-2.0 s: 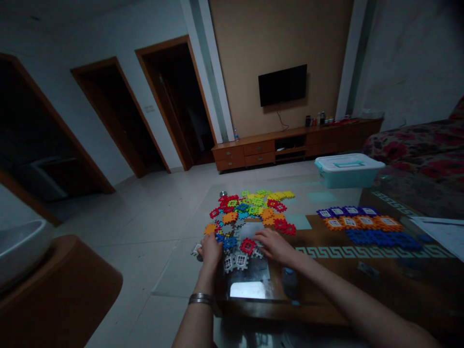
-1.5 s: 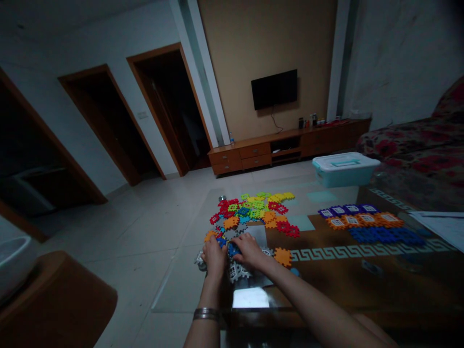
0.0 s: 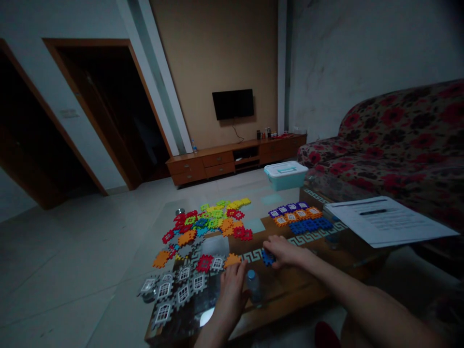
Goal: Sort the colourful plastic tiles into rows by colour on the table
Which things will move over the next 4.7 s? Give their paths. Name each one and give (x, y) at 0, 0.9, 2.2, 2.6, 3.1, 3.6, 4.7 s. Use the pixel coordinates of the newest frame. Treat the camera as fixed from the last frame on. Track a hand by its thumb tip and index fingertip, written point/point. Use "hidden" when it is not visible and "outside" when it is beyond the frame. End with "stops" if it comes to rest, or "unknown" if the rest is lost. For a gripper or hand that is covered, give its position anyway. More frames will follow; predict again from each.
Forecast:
blue plastic tile: (268, 257) hidden (289, 231) stops
red window tile: (205, 263) (205, 263) (205, 263) (207, 258) (210, 259) (201, 249) hidden
bunch of plain red tiles: (243, 233) (243, 233) (241, 232) (240, 241) (244, 248) (244, 240) (244, 249)
plain orange tile: (232, 260) (232, 260) (232, 260) (232, 260) (232, 260) (232, 260) (205, 263)
grey window tile: (217, 264) (217, 264) (217, 264) (217, 264) (217, 264) (217, 264) (198, 252)
left hand: (243, 296)/(247, 262) (240, 295)/(246, 263) (233, 280)/(235, 265) (207, 263)/(208, 254) (209, 267)/(208, 253) (200, 254)/(197, 245) (231, 272)/(233, 264)
right hand: (276, 267)/(267, 253) (282, 239)/(276, 239) (252, 245)/(243, 237) (245, 246)/(242, 246) (244, 258)/(239, 247) (241, 246)/(243, 237) (246, 255)/(245, 246)

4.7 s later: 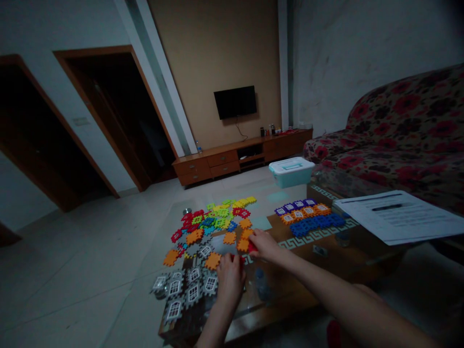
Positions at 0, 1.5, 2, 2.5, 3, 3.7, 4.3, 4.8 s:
red window tile: hidden (238, 260) (238, 260) (238, 260) (238, 260) (243, 262) (255, 272) (284, 269)
bunch of plain red tiles: (251, 247) (288, 258) (352, 232) stops
red window tile: (177, 235) (177, 235) (171, 242) (212, 240) (220, 249) (241, 256) (255, 267) (283, 263)
right hand: (253, 253)/(252, 244) (291, 267)/(281, 255) (353, 243)/(341, 232) (360, 242)/(347, 230) (361, 234)/(349, 230) (273, 249)/(264, 248) (259, 278)/(254, 273) (294, 279)/(282, 267)

